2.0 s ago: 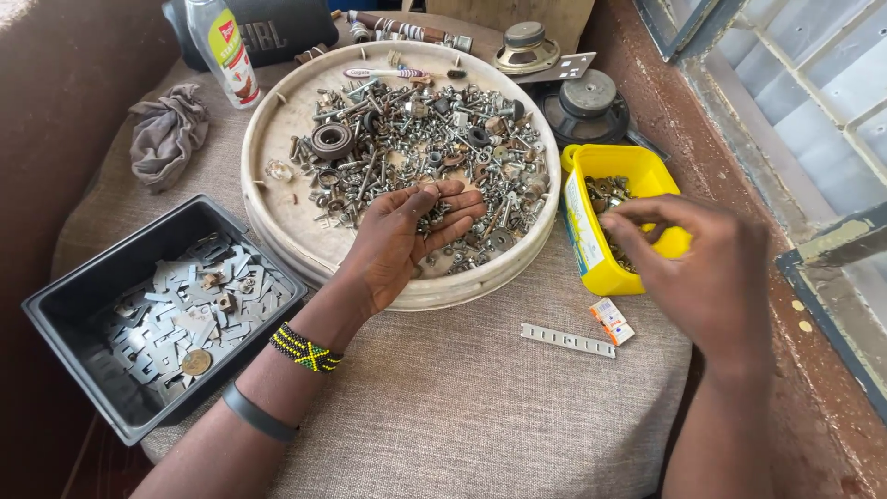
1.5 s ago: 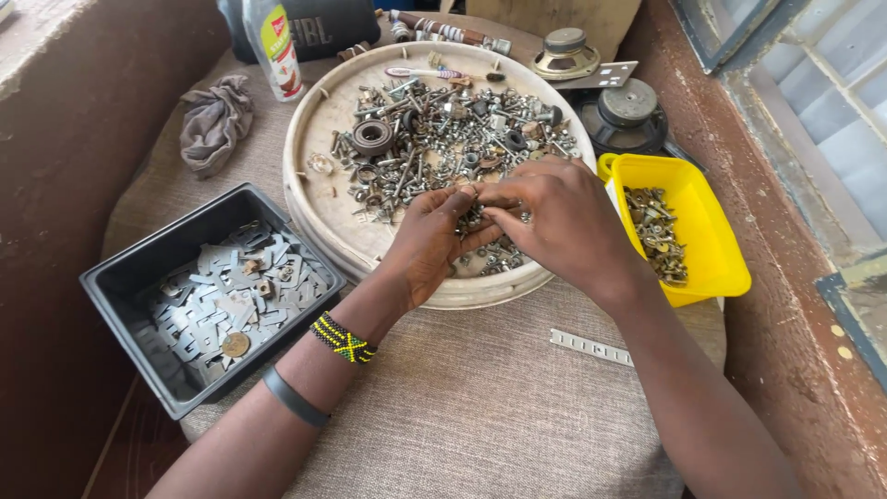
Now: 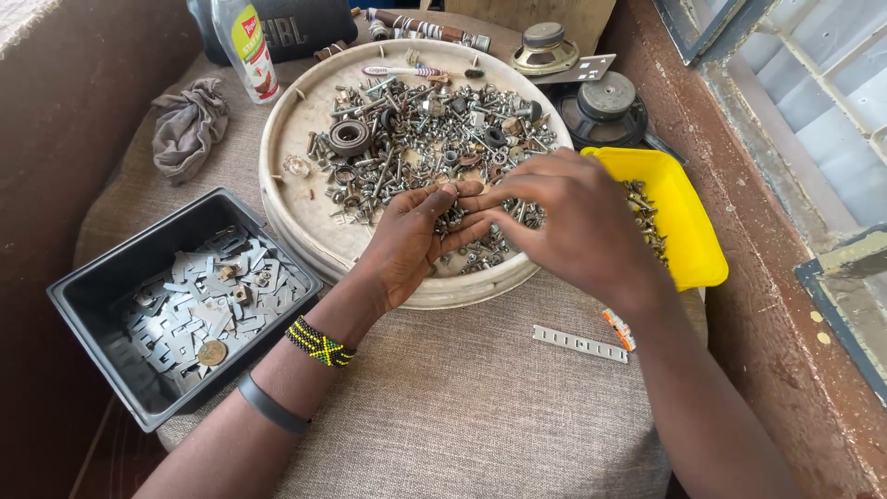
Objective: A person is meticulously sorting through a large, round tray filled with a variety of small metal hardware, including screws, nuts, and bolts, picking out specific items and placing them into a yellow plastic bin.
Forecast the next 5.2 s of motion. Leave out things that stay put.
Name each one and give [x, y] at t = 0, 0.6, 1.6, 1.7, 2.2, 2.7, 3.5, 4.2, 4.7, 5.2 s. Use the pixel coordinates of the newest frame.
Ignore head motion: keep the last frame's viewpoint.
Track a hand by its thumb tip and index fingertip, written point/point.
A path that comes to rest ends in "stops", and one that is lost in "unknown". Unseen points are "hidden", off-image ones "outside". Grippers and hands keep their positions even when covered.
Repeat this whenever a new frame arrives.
left hand: [453, 185]/[480, 189] [451, 187]/[473, 194] [456, 187]/[483, 193] [453, 184]/[484, 194] [440, 174]/[468, 191] [441, 176]/[476, 186] [447, 176]/[483, 191] [440, 178]/[470, 187] [439, 172]/[476, 189] [445, 174]/[480, 189]
right hand: [491, 218]/[483, 197] [471, 221]/[470, 207] [656, 236]/[664, 199] [625, 223]/[629, 194] [466, 199]/[451, 187] [487, 195]/[485, 194] [636, 216]/[623, 205] [460, 225]/[452, 203] [520, 210]/[526, 199] [656, 233]/[654, 215]

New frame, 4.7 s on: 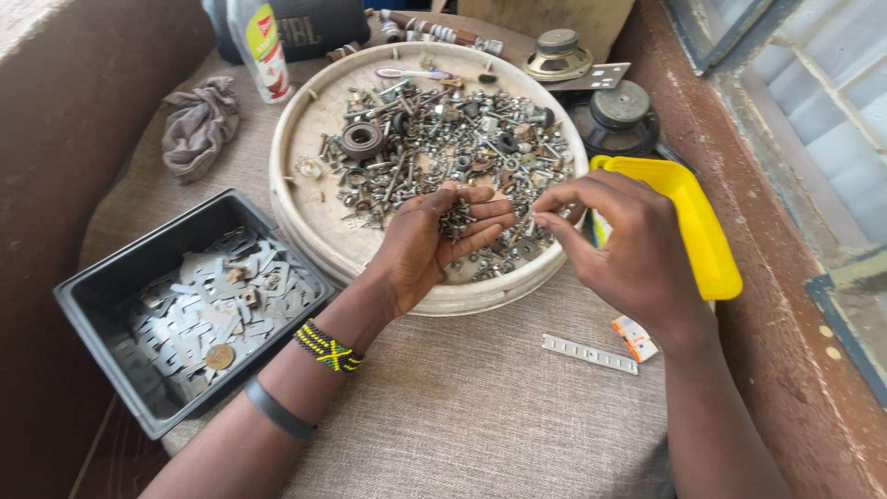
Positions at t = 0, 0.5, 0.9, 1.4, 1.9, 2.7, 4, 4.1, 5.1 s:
right hand: [536, 220]/[543, 210] [671, 246]/[670, 228] [477, 236]/[473, 209] [475, 232]/[469, 213] [673, 248]/[678, 244] [480, 225]/[471, 217] [626, 229]/[628, 217] [529, 226]/[532, 210] [501, 217]/[509, 208]

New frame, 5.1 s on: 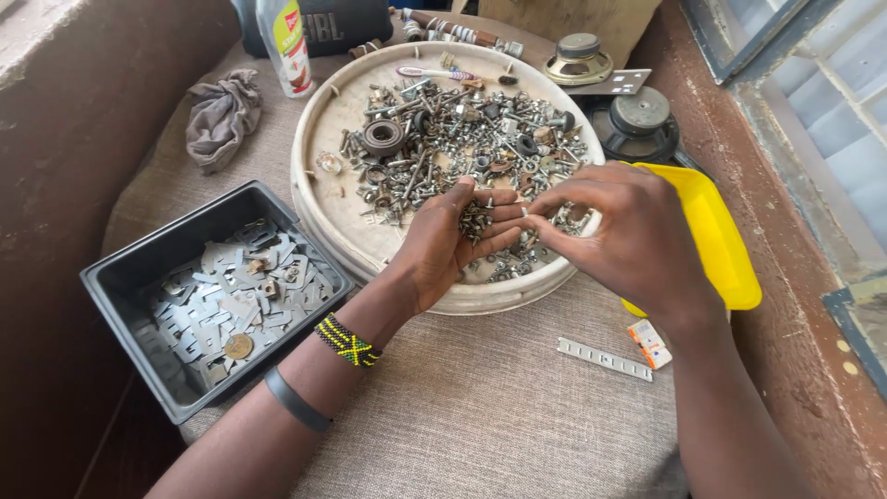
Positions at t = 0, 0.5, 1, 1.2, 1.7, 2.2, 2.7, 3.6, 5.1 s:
handful of small screws: [474, 220] [482, 228] [475, 224] [472, 218] [470, 219] [470, 212] [464, 210] [452, 203] [480, 209]
small pale screw: [525, 211] [684, 256] hidden hidden hidden hidden hidden hidden hidden
left hand: [471, 176]/[513, 195] [500, 203]/[520, 203] [484, 185]/[510, 203] [468, 174]/[503, 185] [468, 183]/[484, 190] [453, 184]/[503, 170] [462, 184]/[496, 169] [448, 179]/[483, 164] [474, 178]/[515, 178]
right hand: [525, 220]/[533, 212] [690, 260]/[698, 249] [510, 210]/[505, 188] [490, 207]/[475, 183] [504, 203]/[506, 190] [681, 233]/[689, 225] [549, 230]/[545, 202] [489, 219]/[451, 204] [723, 225]/[726, 196]

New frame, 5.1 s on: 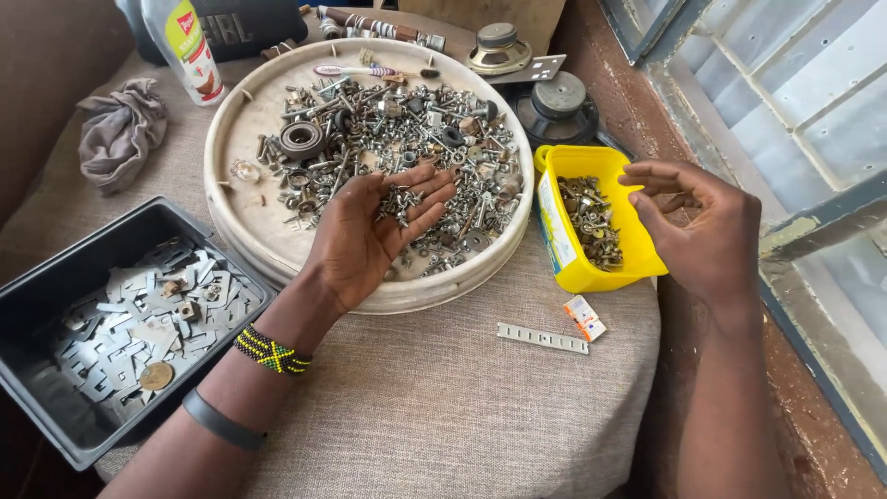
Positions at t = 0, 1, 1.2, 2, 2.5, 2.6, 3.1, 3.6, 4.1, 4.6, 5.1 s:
small thin screw: hidden hidden hidden hidden hidden hidden [458, 202] [611, 193] hidden hidden hidden
left hand: [386, 173]/[431, 170] [353, 153]/[420, 169] [358, 152]/[421, 168] [371, 155]/[436, 169] [360, 158]/[422, 170] [359, 158]/[421, 169] [359, 154]/[423, 165] [363, 155]/[428, 166] [362, 157]/[422, 170] [365, 161]/[422, 172] [392, 193]/[436, 173]
right hand: [630, 198]/[629, 170] [426, 200]/[425, 183] [436, 195]/[435, 176] [640, 204]/[628, 192] [403, 227]/[408, 210] [401, 228]/[404, 211] [460, 209]/[461, 197] [620, 190]/[624, 193] [425, 230]/[419, 199] [405, 229]/[405, 215] [605, 207]/[614, 209]

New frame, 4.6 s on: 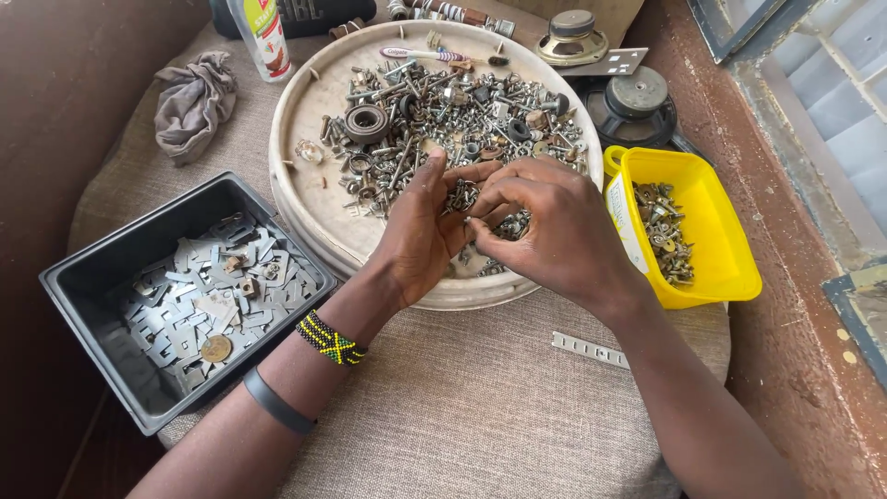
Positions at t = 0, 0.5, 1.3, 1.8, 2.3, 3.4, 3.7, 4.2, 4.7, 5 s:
left hand: [439, 152]/[494, 167] [463, 188]/[509, 170] [448, 155]/[492, 167] [450, 154]/[508, 170] [462, 157]/[515, 171] [456, 158]/[493, 175] [458, 164]/[507, 170] [467, 165]/[512, 171] [456, 162]/[494, 173] [454, 156]/[493, 173]
right hand: [474, 227]/[476, 212] [694, 221]/[704, 224] [471, 195]/[463, 173] [539, 181]/[548, 180] [691, 247]/[676, 222] [498, 211]/[496, 185] [561, 220]/[569, 214] [700, 252]/[695, 232] [473, 220]/[478, 196] [473, 206]/[470, 200]

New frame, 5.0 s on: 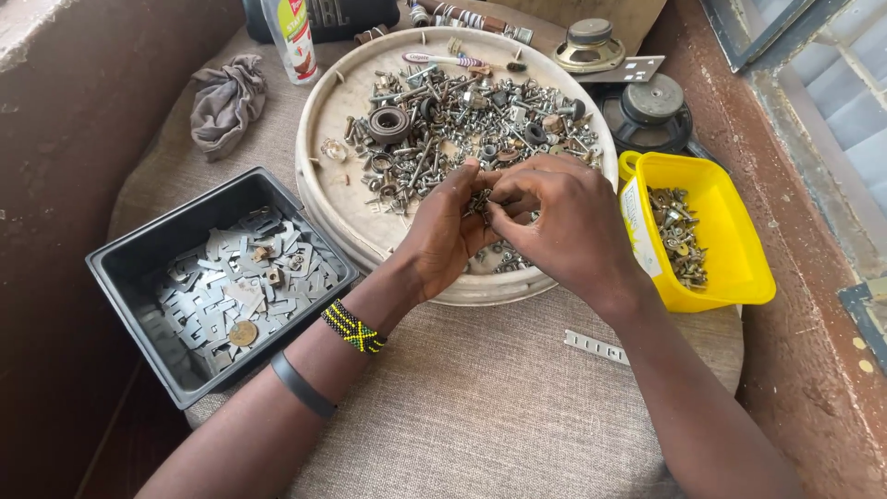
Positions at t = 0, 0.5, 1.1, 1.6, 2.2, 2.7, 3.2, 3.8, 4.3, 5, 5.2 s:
handful of small screws: [478, 204] [483, 204] [474, 198] [472, 195] [472, 198] [454, 189] [452, 184] [440, 186] [470, 191] stops
small metal fastener: hidden [524, 197] [559, 207] [550, 206] [532, 201] hidden hidden hidden hidden hidden hidden
left hand: [476, 156]/[512, 175] [475, 152]/[521, 170] [468, 154]/[516, 163] [465, 153]/[516, 160] [533, 207]/[517, 182] [513, 195]/[493, 172] [483, 162]/[506, 145] [468, 157]/[486, 143] [462, 149]/[508, 158] [435, 141]/[500, 166] [439, 143]/[501, 167]
right hand: [493, 204]/[490, 199] [534, 199]/[537, 194] [568, 217]/[562, 193] [557, 219]/[553, 193] [542, 207]/[535, 175] [589, 177]/[584, 157] [547, 189]/[538, 161] [571, 189]/[554, 165] [706, 208]/[699, 181] [491, 192]/[481, 180] [497, 194]/[491, 179]

